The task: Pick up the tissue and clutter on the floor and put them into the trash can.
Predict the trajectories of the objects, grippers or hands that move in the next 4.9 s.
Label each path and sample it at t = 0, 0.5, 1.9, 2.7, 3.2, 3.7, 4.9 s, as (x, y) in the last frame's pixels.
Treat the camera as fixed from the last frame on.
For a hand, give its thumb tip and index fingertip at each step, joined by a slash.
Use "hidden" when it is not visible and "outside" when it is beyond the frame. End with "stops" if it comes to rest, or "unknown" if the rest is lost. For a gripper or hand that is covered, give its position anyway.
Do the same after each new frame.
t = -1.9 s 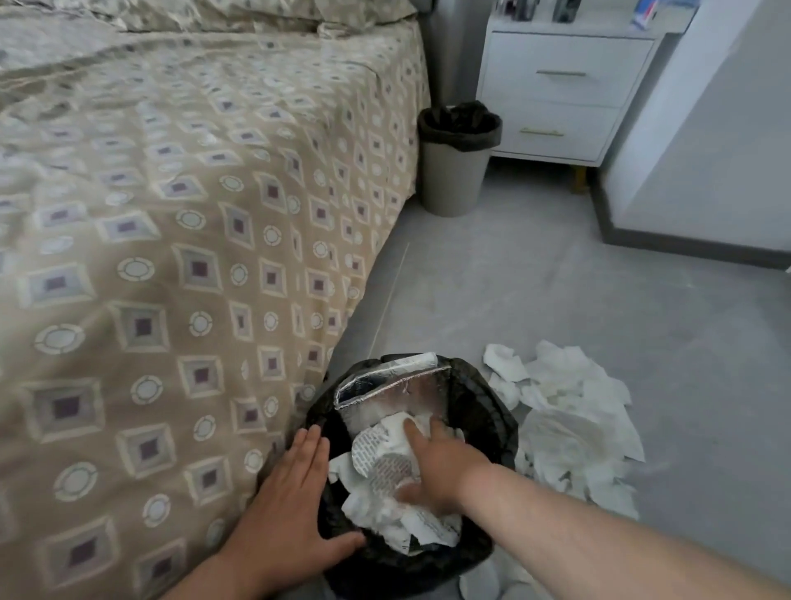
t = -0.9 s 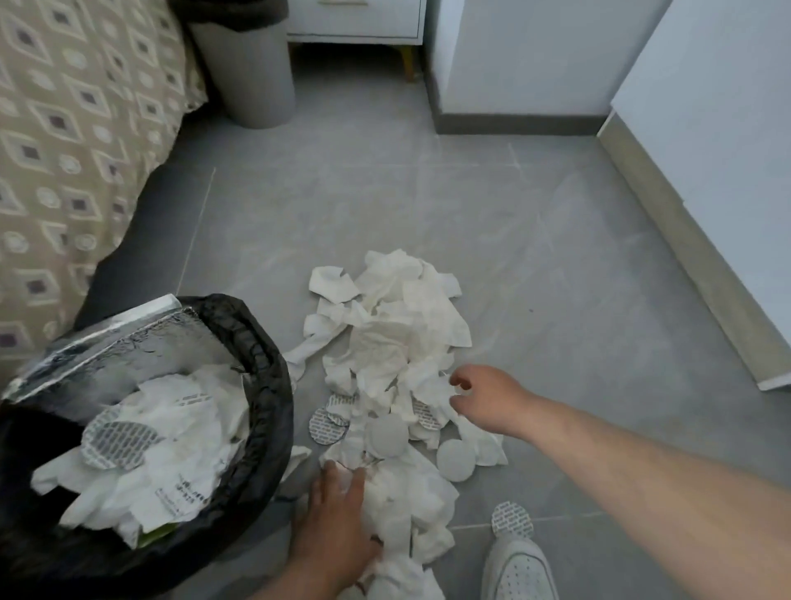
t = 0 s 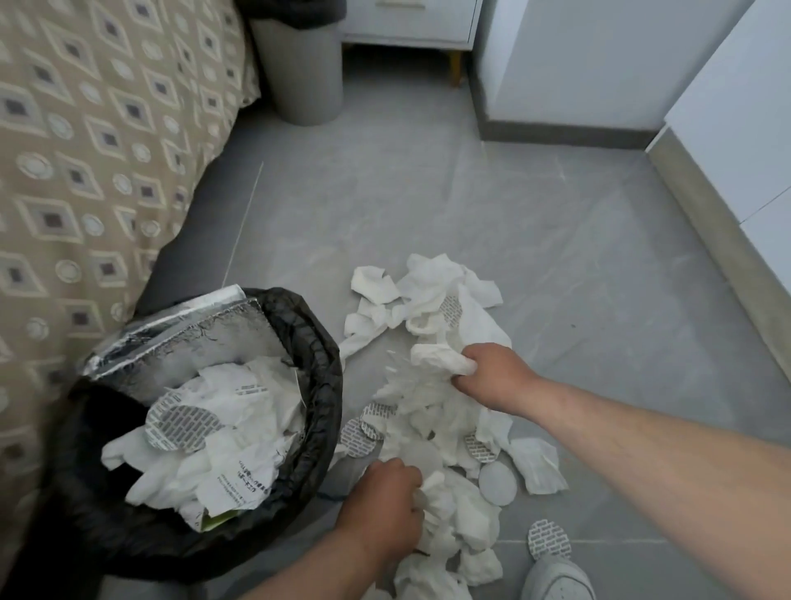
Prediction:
large crumpled white tissue bunch: (440, 364) (469, 285) (194, 428) (166, 455) (215, 438) stops
tissue scraps with round seal: (414, 476) (364, 405) hidden hidden hidden hidden hidden
round white seals with tissue: hidden hidden hidden hidden (384, 479) (387, 418) (443, 407)
crumpled white tissue wad: (538, 464) (538, 464) (538, 464) (538, 464) (538, 464) (533, 459) (503, 341)
left hand: (411, 499)/(404, 504) (381, 434)/(367, 413) (120, 529)/(100, 424) (91, 519)/(90, 417) outside/(407, 514) (436, 453)/(385, 395) (440, 412)/(435, 418)
right hand: (455, 376)/(466, 381) (495, 305)/(510, 313) (219, 422)/(227, 363) (150, 440)/(200, 346) (513, 392)/(517, 370) (539, 466)/(535, 450) (514, 361)/(504, 355)

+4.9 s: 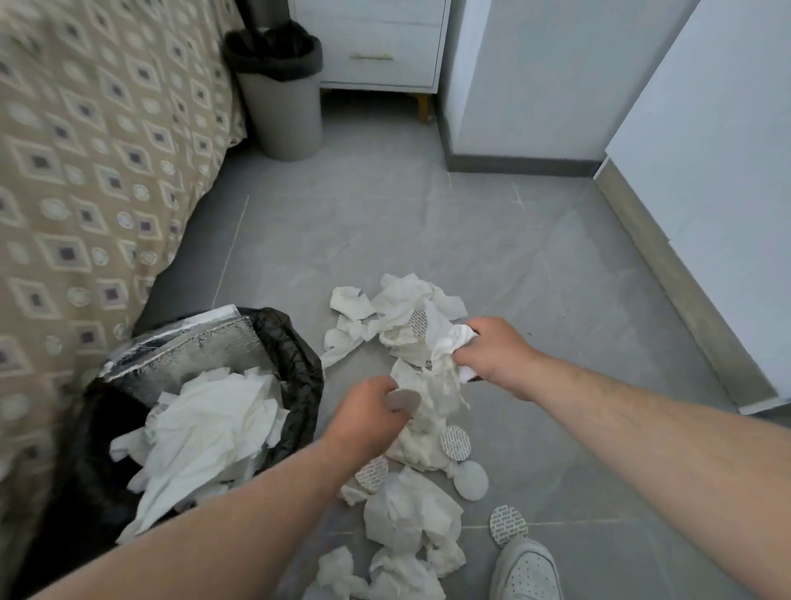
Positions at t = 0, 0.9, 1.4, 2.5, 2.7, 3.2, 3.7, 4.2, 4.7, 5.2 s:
round white seals with tissue: (403, 401) (151, 397) (153, 438) hidden hidden hidden hidden hidden hidden hidden
crumpled white tissue wad: (452, 344) (331, 332) (222, 308) (191, 420) (214, 413) (214, 413) (214, 413) (214, 413) (214, 413) hidden
crumpled white tissue bunch: hidden hidden hidden (403, 387) (403, 387) (403, 387) (403, 387) (403, 399) (421, 328) (338, 303)
small white tissue bunch: hidden hidden hidden hidden hidden (406, 488) (407, 493) (406, 496) (393, 417) (115, 402)
left hand: (400, 405)/(396, 410) (155, 417)/(159, 399) (119, 485)/(85, 409) (124, 490)/(73, 397) (122, 446)/(130, 358) (407, 513)/(388, 454) (386, 514)/(396, 504) (385, 508)/(393, 509) (397, 414)/(394, 421) (104, 424)/(108, 414)
right hand: (460, 359)/(453, 355) (340, 332)/(335, 308) (223, 292)/(224, 261) (156, 429)/(233, 394) (202, 385)/(229, 357) (490, 442)/(490, 445) (442, 436)/(440, 413) (428, 422)/(430, 423) (439, 350)/(450, 351) (360, 338)/(374, 335)

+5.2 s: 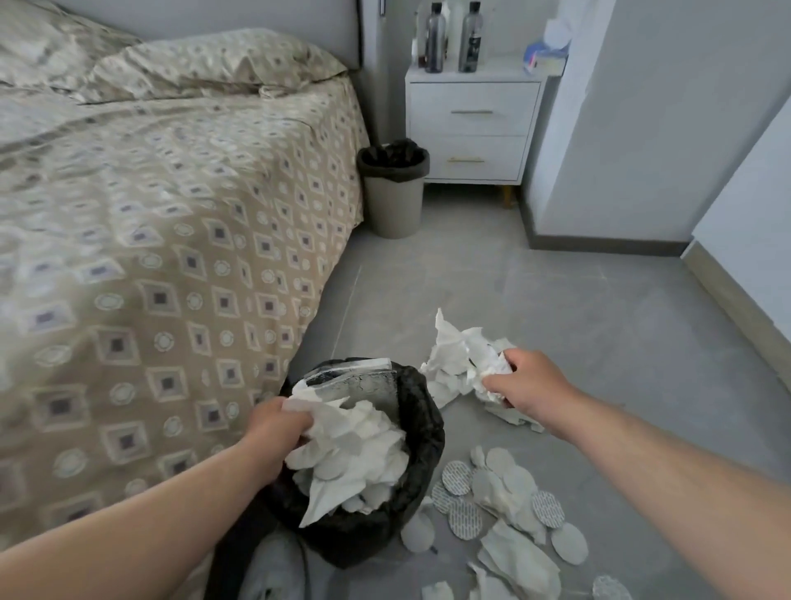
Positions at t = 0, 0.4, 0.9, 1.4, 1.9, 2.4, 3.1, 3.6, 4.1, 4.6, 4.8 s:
crumpled white tissue bunch: (463, 359) (428, 376) (344, 439) (335, 443) (365, 447) (365, 447) (365, 447) (365, 447) (365, 447) hidden hidden
small white tissue bunch: (315, 414) (349, 425) hidden hidden hidden hidden hidden hidden hidden hidden hidden
torn white tissue bunch: (519, 559) (519, 559) (519, 559) (519, 559) (519, 559) (498, 569) (508, 540) (544, 416) (490, 395) (463, 395) (460, 396)
tissue with printed seal: hidden hidden hidden outside outside outside (466, 583) (490, 427) (329, 397) (344, 429) (336, 432)
left hand: (306, 430)/(309, 423) (341, 420)/(333, 394) (279, 453)/(282, 412) (288, 429)/(287, 396) outside/(485, 564) outside/(454, 576) (458, 586)/(460, 576) (484, 437)/(494, 433) (312, 410)/(320, 406) (346, 451)/(326, 417) (330, 439)/(316, 390)
right hand: (489, 385)/(502, 384) (452, 405)/(465, 399) (372, 463)/(352, 408) (357, 483)/(334, 405) (567, 544)/(560, 506) outside/(504, 518) (539, 555)/(530, 556) (560, 429)/(553, 427) (495, 401)/(493, 397) (466, 398)/(460, 392) (461, 397)/(454, 391)

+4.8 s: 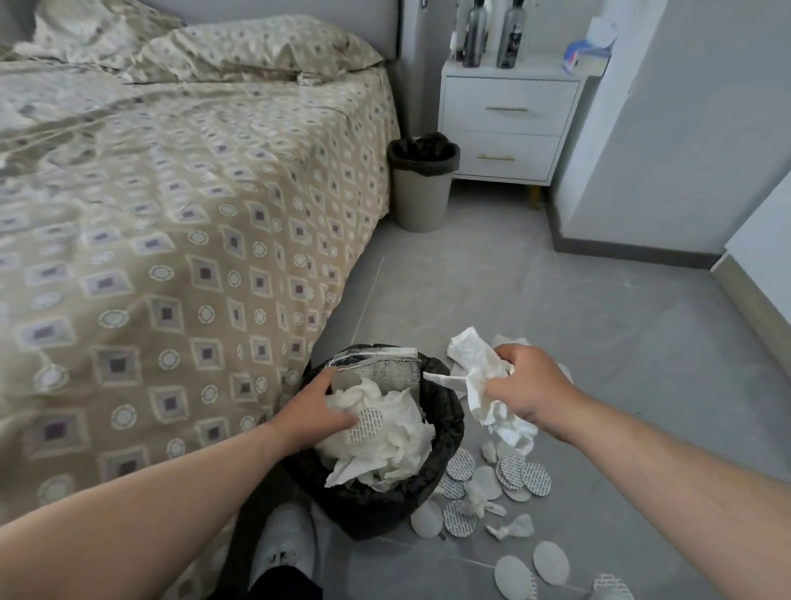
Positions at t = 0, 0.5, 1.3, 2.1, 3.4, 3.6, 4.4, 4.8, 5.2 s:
torn white tissue bunch: (484, 386) (391, 412) (367, 431) (388, 421) (388, 421) (388, 421) (388, 421) (388, 421) hidden
tissue with printed seal: (358, 412) (343, 425) (343, 425) (343, 425) (343, 425) (343, 425) hidden hidden hidden
white tissue sheets: (532, 391) (532, 391) (532, 391) (527, 384) (538, 431) (539, 435) (558, 361) (447, 351) (373, 366)
printed seal and tissue scrap: hidden hidden hidden (466, 455) (468, 470) (473, 480) (484, 383) (339, 417) hidden
left hand: (356, 416)/(344, 370) (323, 456)/(302, 390) (319, 458)/(306, 391) (508, 494)/(503, 489) (475, 492)/(487, 489) (469, 490)/(474, 456) (505, 369)/(502, 366) (364, 416)/(356, 420) (352, 403)/(365, 364)
right hand: (488, 386)/(481, 380) (383, 404)/(391, 385) (352, 460)/(365, 387) (531, 390)/(545, 357) (560, 429)/(567, 450) (559, 432)/(566, 453) (598, 365)/(608, 386) (476, 346)/(483, 368) (393, 358)/(399, 377)

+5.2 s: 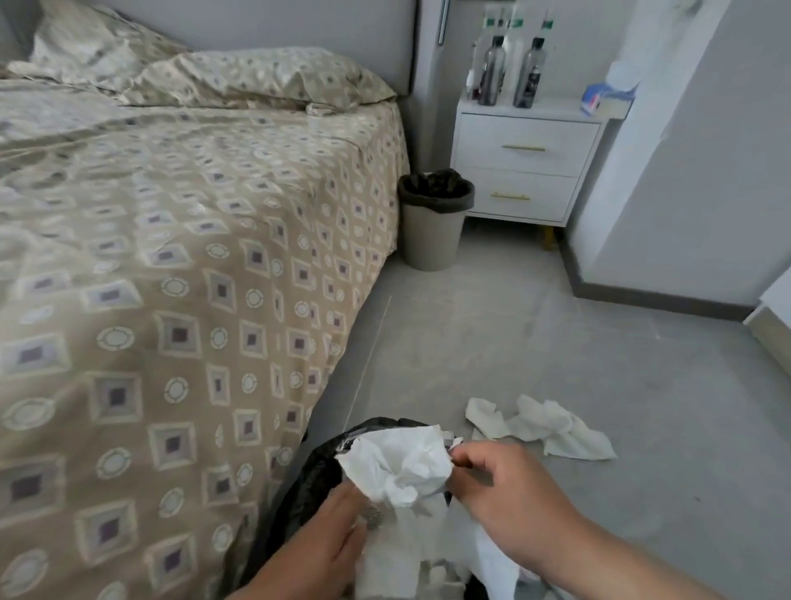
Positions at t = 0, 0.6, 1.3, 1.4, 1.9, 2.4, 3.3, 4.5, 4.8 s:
white tissue sheets: (398, 468) (374, 504) (424, 541) (424, 541) (424, 541) (424, 541) (424, 541) (424, 541) hidden
folded tissue with printed seal: (598, 567) (598, 567) (598, 567) (598, 567) (598, 567) (598, 567) (650, 555) (486, 480) (443, 506)
bunch of round seals and tissue: hidden hidden hidden hidden outside outside (604, 576) (390, 491) (336, 506)
left hand: (368, 515)/(385, 459) (342, 559)/(324, 482) (382, 560)/(372, 460) (470, 582)/(458, 486) outside/(585, 590) outside (593, 594)/outside (396, 506)/(375, 452) (344, 492)/(334, 465)
right hand: (431, 466)/(439, 492) (393, 522)/(395, 454) (404, 569)/(395, 467) (469, 550)/(458, 467) outside/(646, 594) outside/(590, 537) (666, 560)/(661, 560) (492, 492)/(488, 472) (456, 517)/(444, 486)

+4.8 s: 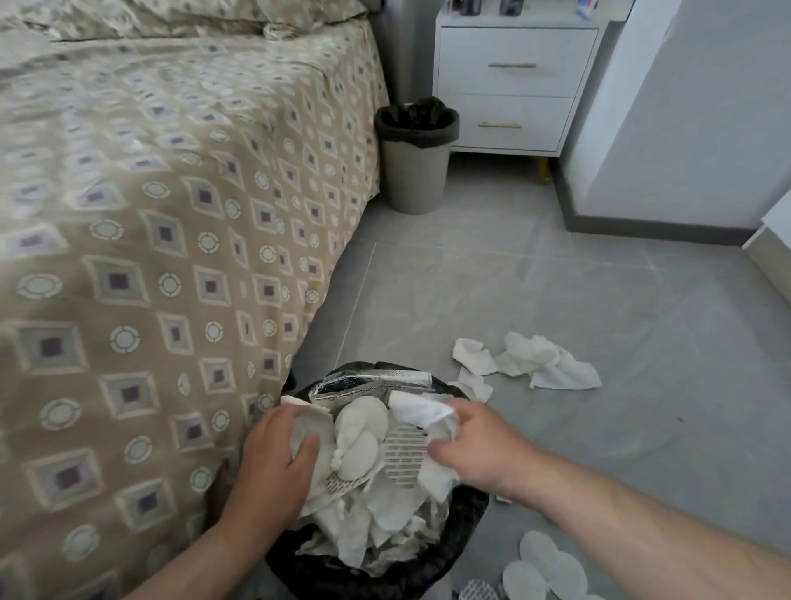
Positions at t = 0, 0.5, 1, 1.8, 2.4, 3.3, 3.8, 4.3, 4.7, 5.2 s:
folded tissue with printed seal: (420, 439) (387, 460) (363, 467) (407, 478) stops
stack of round white seals: (546, 567) (546, 567) (546, 567) (546, 567) (546, 567) (544, 571) (531, 554) (565, 598) (582, 577) (543, 429)
white seals and twisted tissue: hidden hidden hidden outside outside outside outside outside outside (425, 446)
left hand: (315, 431)/(308, 407) (309, 441)/(302, 415) (313, 453)/(305, 415) outside/(486, 558) outside/(463, 590) outside outside outside outside (415, 433)/(432, 420)
right hand: (429, 448)/(417, 420) (415, 489)/(380, 432) (385, 547)/(365, 456) outside/(655, 579) outside outside/(564, 563) outside/(531, 545) outside/(566, 568) (605, 594)/(588, 572) (544, 454)/(541, 410)

